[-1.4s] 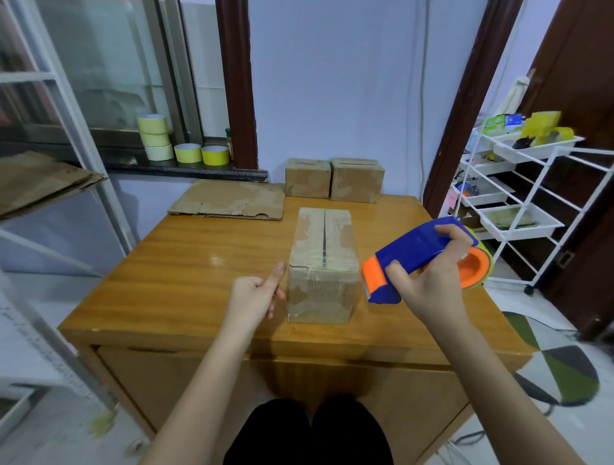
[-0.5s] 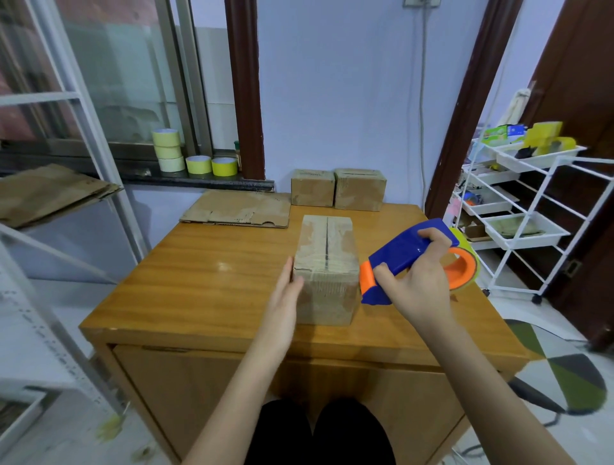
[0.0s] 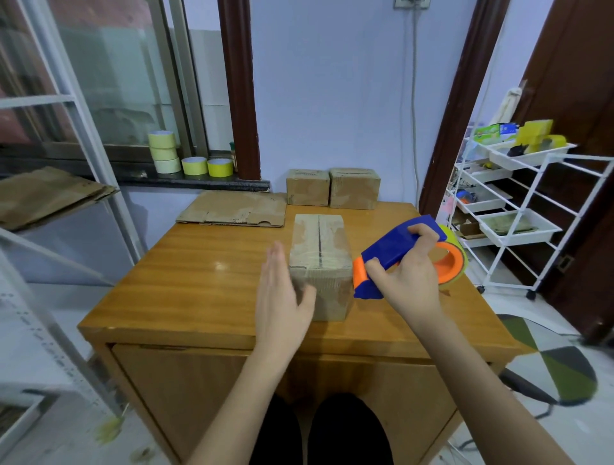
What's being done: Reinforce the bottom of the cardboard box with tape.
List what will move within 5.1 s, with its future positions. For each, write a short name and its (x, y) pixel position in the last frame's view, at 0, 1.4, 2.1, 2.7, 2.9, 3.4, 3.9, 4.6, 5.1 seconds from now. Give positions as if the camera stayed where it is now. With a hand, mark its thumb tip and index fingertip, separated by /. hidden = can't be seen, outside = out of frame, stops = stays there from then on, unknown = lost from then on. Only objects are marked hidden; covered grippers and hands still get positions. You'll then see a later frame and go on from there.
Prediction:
blue and orange tape dispenser: (410, 256) (407, 248) (418, 251) (389, 244) (397, 259) (404, 292) (407, 288) stops
left hand: (308, 276)/(276, 235) (336, 274)/(359, 238) (353, 269)/(356, 239) (351, 280)/(357, 276) (353, 279)/(359, 274) (350, 273)/(354, 237) (293, 239)/(290, 213) (276, 279)/(282, 240) (295, 280)/(300, 257)
right hand: (372, 256)/(403, 230) (367, 249)/(394, 218) (390, 241)/(409, 201) (377, 270)/(385, 228) (391, 286)/(393, 246) (420, 318)/(408, 288) (387, 279)/(380, 246) (367, 274)/(358, 243) (342, 282)/(335, 262)

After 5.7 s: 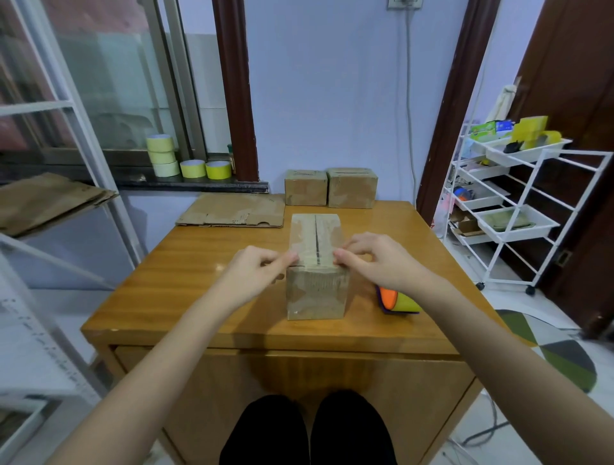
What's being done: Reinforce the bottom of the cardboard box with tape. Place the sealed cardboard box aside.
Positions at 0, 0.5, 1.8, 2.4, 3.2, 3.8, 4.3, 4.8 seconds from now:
small taped cardboard box: (317, 266) (316, 266) (284, 276) (296, 280) (316, 183) (315, 201) (310, 197) (310, 196)
left hand: (302, 255)/(300, 265) (293, 274)/(292, 265) (342, 285)/(325, 279) (250, 256)/(239, 253) (283, 155)/(278, 163) (293, 178)/(284, 183) (286, 174)/(278, 183) (219, 204)/(211, 201)
right hand: (333, 253)/(334, 266) (343, 271)/(337, 265) (349, 251)/(342, 243) (340, 251)/(341, 250) (352, 154)/(359, 165) (342, 181)/(346, 187) (335, 177)/(342, 186) (277, 187)/(278, 185)

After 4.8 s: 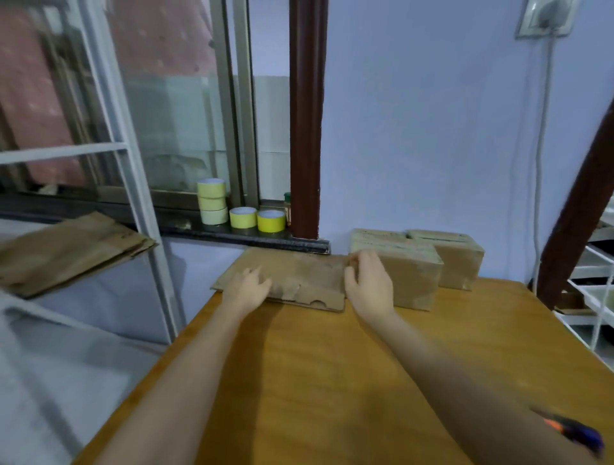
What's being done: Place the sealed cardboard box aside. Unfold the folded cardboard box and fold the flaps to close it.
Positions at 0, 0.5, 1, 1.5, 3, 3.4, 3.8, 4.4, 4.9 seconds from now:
larger foldable cardboard box: (285, 278) (281, 278) (260, 321) (309, 436) (368, 459) (404, 464) (418, 406) (424, 419) outside
left hand: (269, 274)/(259, 265) (245, 295)/(243, 281) (201, 362)/(202, 358) outside (266, 435)/(262, 401) (318, 433)/(311, 435) (323, 461)/(312, 394) outside/(299, 419) (278, 395)/(284, 347)
right hand: (352, 264)/(351, 259) (304, 303)/(310, 292) (304, 363)/(297, 343) outside outside/(472, 463) outside outside/(529, 446) outside outside

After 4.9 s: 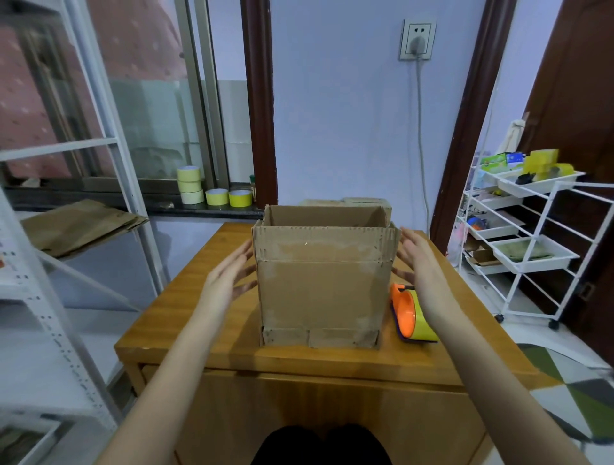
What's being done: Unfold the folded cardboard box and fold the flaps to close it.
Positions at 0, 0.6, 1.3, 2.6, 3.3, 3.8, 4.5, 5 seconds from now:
larger foldable cardboard box: (324, 278) (321, 278) (321, 278) (326, 278) (326, 280) (326, 285) (326, 244) (323, 289)
left hand: (246, 252)/(248, 235) (256, 213)/(264, 211) (250, 228)/(270, 223) (272, 233)/(275, 235) (273, 241)/(262, 209) (275, 234)/(284, 235) (273, 231)/(271, 218) (275, 310)/(265, 280)
right hand: (400, 236)/(394, 223) (385, 217)/(378, 219) (373, 275)/(376, 225) (381, 247)/(372, 275) (373, 246)/(377, 205) (369, 230)/(366, 243) (380, 232)/(378, 220) (374, 307)/(376, 288)

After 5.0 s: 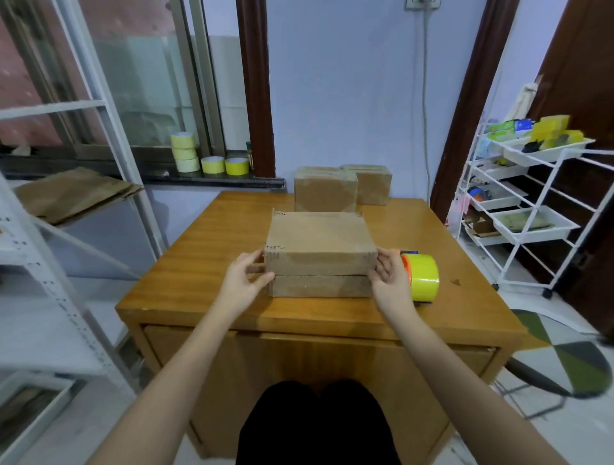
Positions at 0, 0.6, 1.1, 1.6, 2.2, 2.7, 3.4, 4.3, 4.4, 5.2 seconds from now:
larger foldable cardboard box: (319, 253) (315, 236) (317, 252) (314, 254) (316, 254) stops
left hand: (272, 274)/(262, 245) (265, 272)/(260, 264) (250, 294)/(256, 281) (242, 235)/(246, 226) (261, 215)/(262, 189) (275, 240)/(270, 194) (289, 239)/(281, 215) (276, 225)/(284, 211) (276, 224)/(287, 211) (271, 227)/(272, 218)
right hand: (369, 270)/(372, 252) (353, 260)/(371, 246) (344, 305)/(362, 260) (375, 226)/(385, 207) (372, 224)/(372, 196) (365, 252)/(369, 204) (362, 257)/(370, 206) (356, 261)/(351, 226) (346, 271)/(350, 226) (359, 228)/(355, 233)

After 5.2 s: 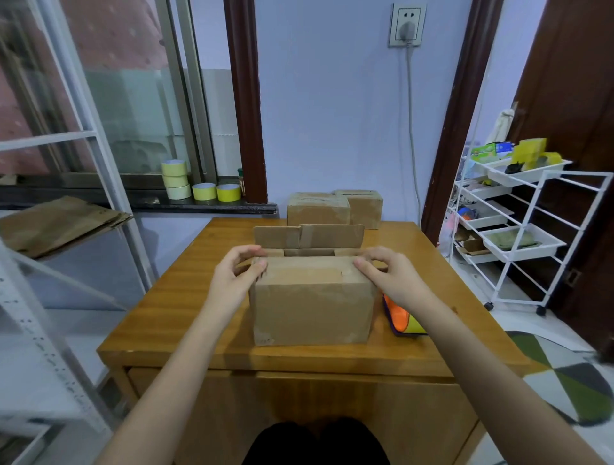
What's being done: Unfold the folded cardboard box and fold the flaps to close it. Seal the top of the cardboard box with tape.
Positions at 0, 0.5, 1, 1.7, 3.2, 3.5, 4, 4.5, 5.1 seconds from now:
blue and orange tape dispenser: (406, 314) (406, 314) (406, 314) (406, 314) (463, 247) (425, 186) (336, 197) (343, 211) (344, 207)
larger foldable cardboard box: (312, 291) (312, 292) (312, 295) (328, 293) (334, 289) (332, 290) (325, 290) stops
left hand: (264, 261)/(265, 251) (262, 262)/(251, 227) (259, 261)/(277, 249) (276, 257)/(294, 250) (321, 253)/(327, 244) (320, 253)/(325, 248) (312, 250)/(320, 255) (310, 235)/(306, 227) (308, 223)/(312, 222)
right hand: (353, 259)/(350, 264) (353, 261)/(368, 222) (356, 260)/(348, 252) (441, 328)/(447, 301) (430, 274)/(437, 257) (429, 173)/(445, 164) (387, 187)/(395, 189) (387, 210)/(394, 215) (387, 205)/(389, 208)

